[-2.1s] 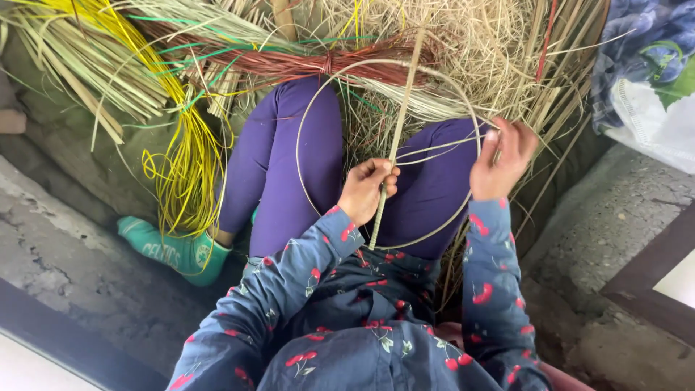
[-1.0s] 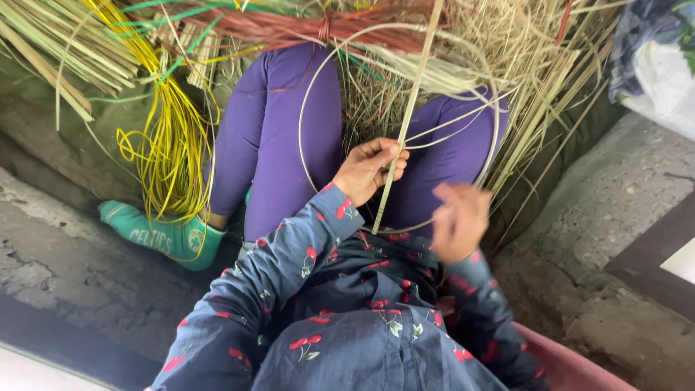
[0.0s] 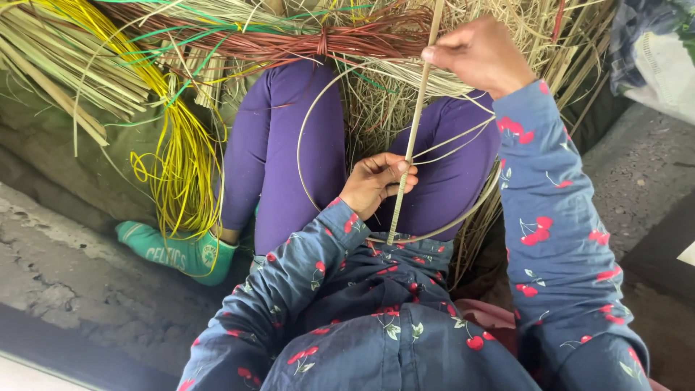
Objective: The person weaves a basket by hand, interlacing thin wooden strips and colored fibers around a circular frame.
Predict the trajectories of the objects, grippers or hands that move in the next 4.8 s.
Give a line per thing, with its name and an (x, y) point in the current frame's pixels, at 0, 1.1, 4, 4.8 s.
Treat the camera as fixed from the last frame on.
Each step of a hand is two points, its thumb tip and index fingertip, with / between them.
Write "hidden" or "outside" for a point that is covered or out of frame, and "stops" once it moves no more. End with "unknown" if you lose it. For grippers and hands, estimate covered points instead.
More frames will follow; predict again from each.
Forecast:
thin wooden hoop with cross strip: (409, 154) (418, 165) outside (470, 89)
partly woven frame with colored fibers: hidden hidden (416, 112) (436, 120)
left hand: (405, 166)/(407, 166) (418, 173)/(420, 178) unknown
right hand: (423, 55)/(424, 57) (527, 6)/outside (520, 105)/(530, 122) (459, 185)/(457, 176)

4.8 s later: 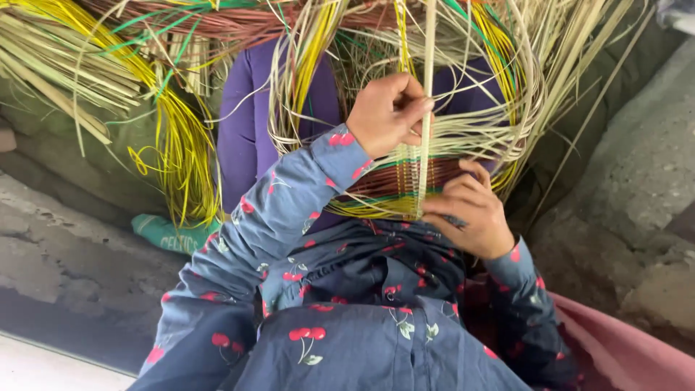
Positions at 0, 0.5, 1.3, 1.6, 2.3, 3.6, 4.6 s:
thin wooden hoop with cross strip: (428, 98) (414, 111) (417, 128) (418, 127) (415, 129) (421, 124) (412, 126)
partly woven frame with colored fibers: (407, 125) (401, 130) (391, 159) (403, 156) (403, 148) stops
left hand: (427, 95)/(424, 98) (412, 113)/(409, 114) (409, 156)/(403, 154) (409, 153)/(403, 150) (409, 155)/(401, 154) (411, 160)/(405, 156) (406, 153)/(400, 151)
right hand: (422, 206)/(419, 197) (402, 205)/(405, 207) (385, 233)/(381, 227) (379, 234)/(374, 227) (456, 23)/(445, 14) (454, 55)/(456, 41) (460, 40)/(448, 30)

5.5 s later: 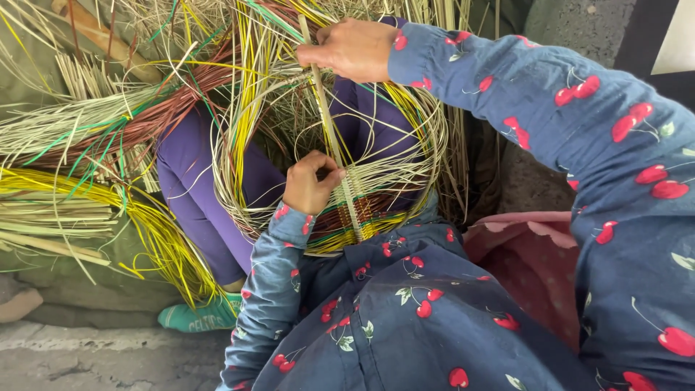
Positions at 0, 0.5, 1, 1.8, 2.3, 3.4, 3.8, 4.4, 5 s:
thin wooden hoop with cross strip: (333, 147) (334, 148) (319, 151) (319, 150) (322, 142) (313, 99) (318, 94) (326, 87) (313, 94)
partly woven frame with colored fibers: (347, 168) (347, 168) (347, 168) (347, 168) (335, 169) (327, 117) (330, 114) (333, 115) (320, 123)
left hand: (344, 171)/(335, 174) (343, 168)/(336, 167) (324, 161)/(325, 169) (325, 160)/(326, 162) (325, 146)/(327, 151) (330, 93)/(317, 98) (331, 89)/(322, 87) (332, 90)/(321, 93) (318, 105)/(314, 102)
right hand: (333, 61)/(308, 60) (318, 48)/(295, 27) (379, 72)/(376, 67) (331, 162)/(325, 157) (345, 220)/(342, 208) (331, 194)/(340, 203) (332, 187)/(338, 200) (320, 243)/(316, 228) (326, 249)/(317, 234)

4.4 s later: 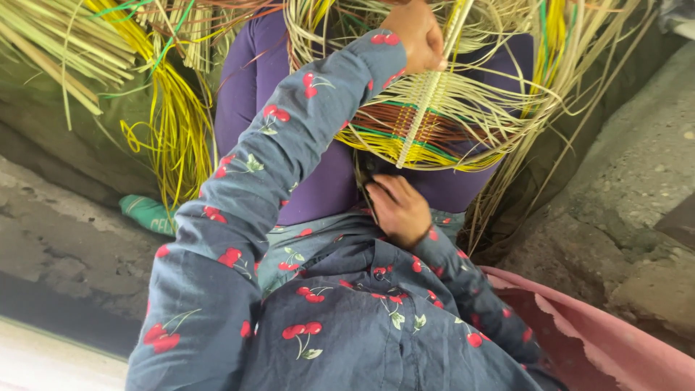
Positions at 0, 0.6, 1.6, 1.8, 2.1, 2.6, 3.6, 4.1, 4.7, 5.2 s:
thin wooden hoop with cross strip: (445, 56) (435, 55) (429, 43) (426, 53) (427, 49) (429, 53) (433, 49) (429, 57) (425, 67) (427, 63)
partly woven frame with colored fibers: (429, 87) (419, 84) (405, 82) stops
dark-bladed knife: (367, 187) (375, 189) (465, 148) (492, 126) (478, 76) (460, 70) (467, 75) (465, 83) (462, 80) (489, 32)
left hand: (448, 62)/(437, 59) (433, 68)/(429, 63) (418, 64)/(417, 69) (421, 73)/(417, 67) (421, 72)/(415, 63) (423, 69)/(416, 65) (423, 70)/(417, 68) (424, 76)/(417, 71) stops
right hand: (366, 198)/(370, 182) (376, 205)/(378, 186) (456, 172)/(466, 137) (480, 132)/(476, 109) (487, 92)/(478, 77) (474, 94)/(462, 80) (472, 102)/(466, 94) (469, 107)/(463, 100) (464, 98)/(455, 93) (499, 51)/(491, 30)

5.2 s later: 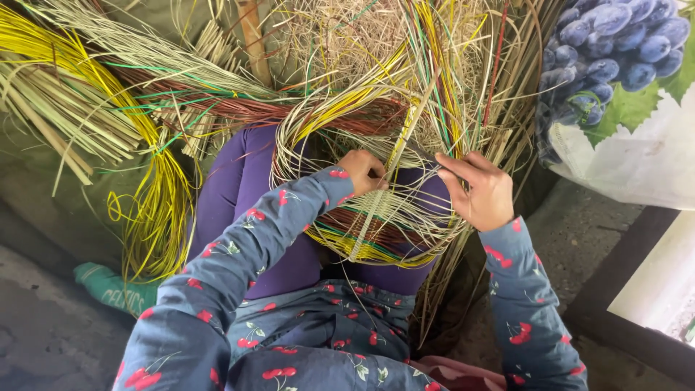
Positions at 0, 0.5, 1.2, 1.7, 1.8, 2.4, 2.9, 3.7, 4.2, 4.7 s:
thin wooden hoop with cross strip: (391, 174) (389, 177) (388, 182) (388, 179) (388, 180) (386, 182) (396, 178) (175, 193) (123, 167) (373, 191)
partly woven frame with colored fibers: (378, 198) (378, 198) (378, 198) (378, 198) (378, 198) (378, 198) (378, 198) (441, 154) hidden hidden
dark-bladed knife: (434, 162) (422, 156) (433, 159) (434, 118) (432, 119) (430, 127) (571, 185) hidden hidden hidden
left hand: (387, 184)/(384, 179) (387, 186)/(381, 183) (385, 188)/(381, 189) (384, 190)/(382, 188) (383, 191)/(382, 189) (381, 188)/(380, 190) (392, 189)/(386, 190) (92, 170)/(112, 161) (40, 213)/(36, 201) (374, 208)/(373, 206)
right hand: (442, 174)/(436, 161) (429, 164)/(423, 158) (444, 166)/(439, 161) (452, 135)/(446, 124) (452, 135)/(446, 124) (446, 142)/(440, 127) (556, 202)/(601, 181) (484, 221)/(468, 231) unknown

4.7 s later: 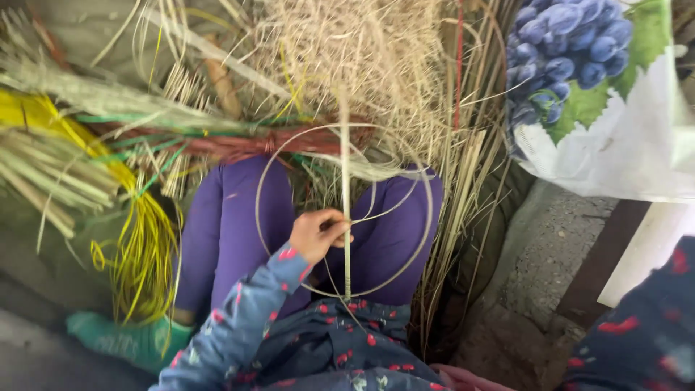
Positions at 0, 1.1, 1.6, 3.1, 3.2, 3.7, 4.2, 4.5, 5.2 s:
thin wooden hoop with cross strip: (346, 210) (336, 218) (345, 216) (343, 225) (343, 224) (346, 221) (350, 224) stops
left hand: (350, 225)/(349, 224) (338, 221)/(337, 220) (350, 235)/(349, 223) (346, 242)/(345, 234) (346, 241)/(345, 234) (349, 242)/(348, 232) (352, 240)/(351, 234) stops

